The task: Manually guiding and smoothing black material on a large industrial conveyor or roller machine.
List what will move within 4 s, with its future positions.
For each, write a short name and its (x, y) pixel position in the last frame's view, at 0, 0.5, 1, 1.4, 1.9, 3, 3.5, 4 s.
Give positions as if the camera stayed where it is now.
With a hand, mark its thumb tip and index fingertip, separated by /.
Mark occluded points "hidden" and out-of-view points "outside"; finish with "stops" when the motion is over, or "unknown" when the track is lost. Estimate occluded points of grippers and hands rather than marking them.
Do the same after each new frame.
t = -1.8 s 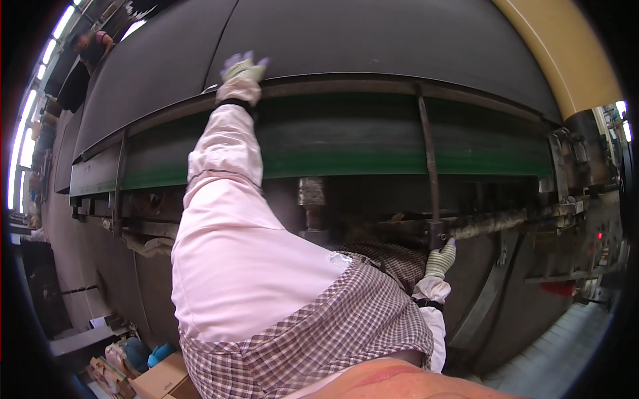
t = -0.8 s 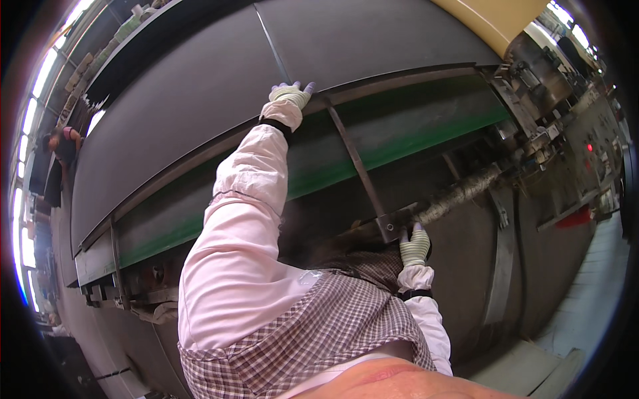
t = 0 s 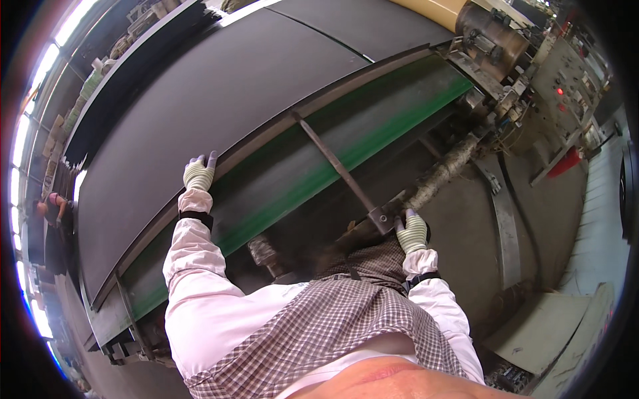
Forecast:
large black sheet: (205, 100) (238, 82) (267, 65) (221, 107) (223, 108) (314, 55) (351, 47) (351, 47)
large black sheet: hidden hidden (90, 231) (90, 231) (90, 231) (145, 166) (177, 138) (199, 113)
left hand: (214, 154)/(201, 156) (293, 111)/(272, 113) (328, 87)/(314, 83) (183, 173)/(173, 176) (221, 145)/(208, 141) (261, 119)/(245, 119) (209, 155)/(196, 158) (206, 159)/(195, 162)
right hand: (397, 218)/(403, 215) (395, 219)/(400, 216) (397, 220)/(402, 217) (402, 215)/(408, 215) (409, 216)/(420, 208) (399, 218)/(405, 217) stops

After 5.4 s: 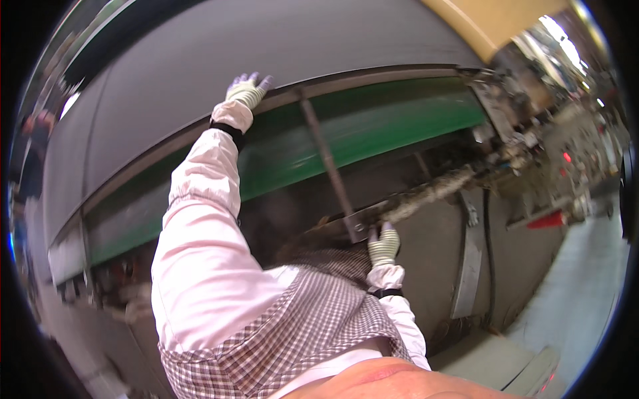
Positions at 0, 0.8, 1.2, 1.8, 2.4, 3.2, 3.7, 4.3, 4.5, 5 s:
large black sheet: (255, 50) (261, 53) (305, 38) (372, 27) (393, 21) (393, 21) hidden hidden hidden hidden
large black sheet: (70, 165) (70, 165) (95, 129) (155, 85) (191, 63) (276, 38) (268, 46) (223, 72) (236, 66) (298, 41)
large black sheet: hidden hidden hidden hidden hidden (60, 174) (60, 174) (60, 174) (60, 174) (98, 121)
left hand: (269, 79)/(254, 73) (176, 115)/(160, 111) (212, 105)/(193, 100) (313, 74)/(294, 74) (166, 125)/(156, 124) (306, 87)/(284, 79) (320, 77)/(305, 64) (224, 99)/(213, 103) (218, 99)/(207, 92) (186, 118)/(173, 114)
right hand: (373, 226)/(379, 226) (379, 227)/(393, 222) (374, 225)/(383, 227) (371, 226)/(378, 227) (372, 225)/(377, 224) (368, 226)/(375, 225) (373, 226)/(378, 225) (378, 225)/(391, 223) (378, 227)/(394, 223) (376, 226)/(384, 226)

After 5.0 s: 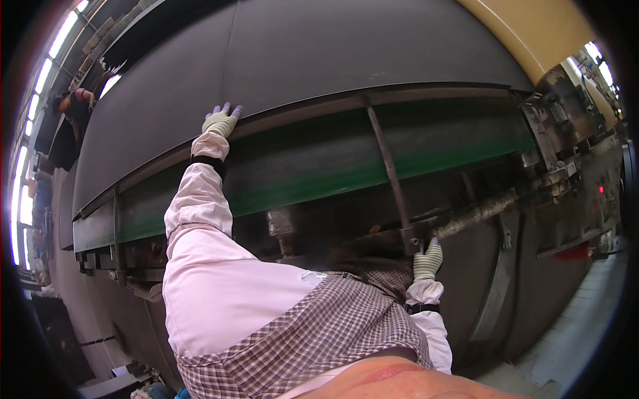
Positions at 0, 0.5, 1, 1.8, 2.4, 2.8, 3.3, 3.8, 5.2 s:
large black sheet: (364, 45) (415, 41) (437, 39) (437, 39) hidden hidden hidden hidden hidden
large black sheet: (150, 100) (233, 78) (275, 57) (378, 64) (487, 88) (369, 40) (175, 131) (320, 51) (570, 95)
large black sheet: hidden hidden hidden hidden hidden (109, 139) (109, 139) (129, 115) (241, 61)
left hand: (240, 108)/(225, 103) (333, 82)/(311, 81) (301, 78)/(289, 70) (301, 99)/(282, 93) (395, 82)/(379, 73) (226, 105)/(212, 106) (299, 98)/(292, 94) (219, 116)/(208, 110) (218, 112)/(211, 110)

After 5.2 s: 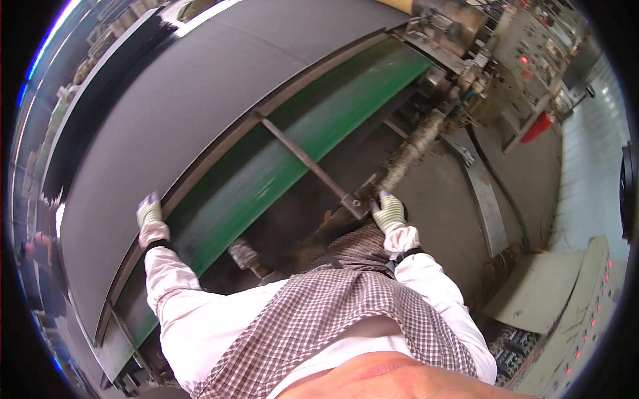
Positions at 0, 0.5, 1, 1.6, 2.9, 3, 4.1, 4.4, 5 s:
large black sheet: (150, 140) (196, 90) (223, 67) (186, 118) (291, 44) (304, 38) (332, 19) (332, 19) hidden
large black sheet: hidden hidden hidden (83, 276) (118, 189) (124, 179) (160, 138) (176, 114) (219, 78)
left hand: (155, 193)/(149, 193) (214, 134)/(201, 140) (279, 87)/(266, 87) (175, 185)/(171, 178) (201, 142)/(186, 149) (205, 137)/(190, 145) (174, 174)/(165, 175) (216, 138)/(199, 140) (274, 89)/(264, 88)

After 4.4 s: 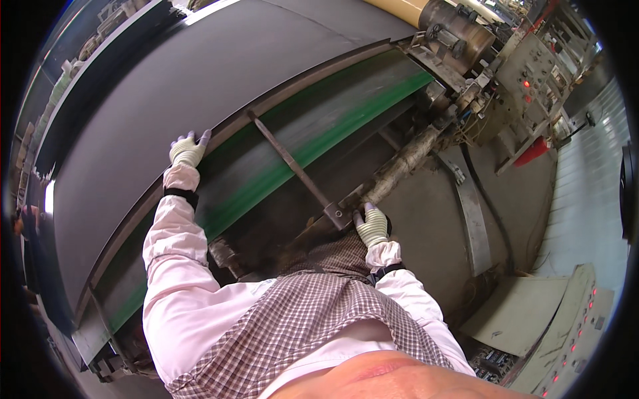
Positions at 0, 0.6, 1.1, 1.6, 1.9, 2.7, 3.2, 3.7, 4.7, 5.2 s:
large black sheet: (170, 105) (217, 73) (199, 97) (186, 106) (205, 85) (280, 43) (303, 35) (303, 35) hidden hidden
large black sheet: hidden hidden (62, 251) (62, 251) (66, 223) (105, 155) (137, 129) (161, 110) (212, 69) (162, 128)
left hand: (207, 132)/(191, 132) (271, 89)/(261, 87) (161, 175)/(160, 163) (190, 137)/(179, 135) (134, 191)/(121, 194) (221, 114)/(208, 124) (176, 140)/(162, 138) (163, 159)/(156, 161) (270, 95)/(252, 99) (150, 170)/(143, 174)
right hand: (356, 212)/(361, 209) (353, 212)/(360, 209) (359, 210)/(365, 208) (368, 211)/(380, 202) (365, 211)/(375, 206) (357, 211)/(363, 210) (358, 212)/(364, 210) (358, 212)/(364, 208) (357, 212)/(363, 209) (362, 208)/(369, 206)

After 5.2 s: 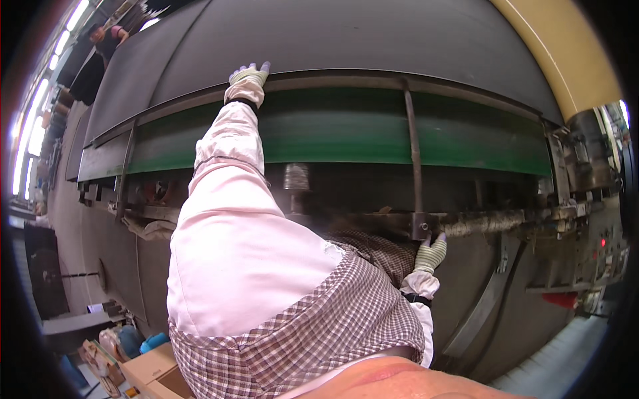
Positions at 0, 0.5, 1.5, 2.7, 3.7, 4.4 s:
large black sheet: (334, 35) (362, 31) (473, 51) (527, 71) hidden hidden
large black sheet: (135, 75) (135, 75) (343, 13) (366, 19) (395, 25) (284, 10)
left hand: (273, 62)/(262, 61) (304, 62)/(291, 53) (372, 67)/(368, 61) (290, 62)/(276, 61) (440, 84)/(430, 72) (328, 65)/(317, 62)

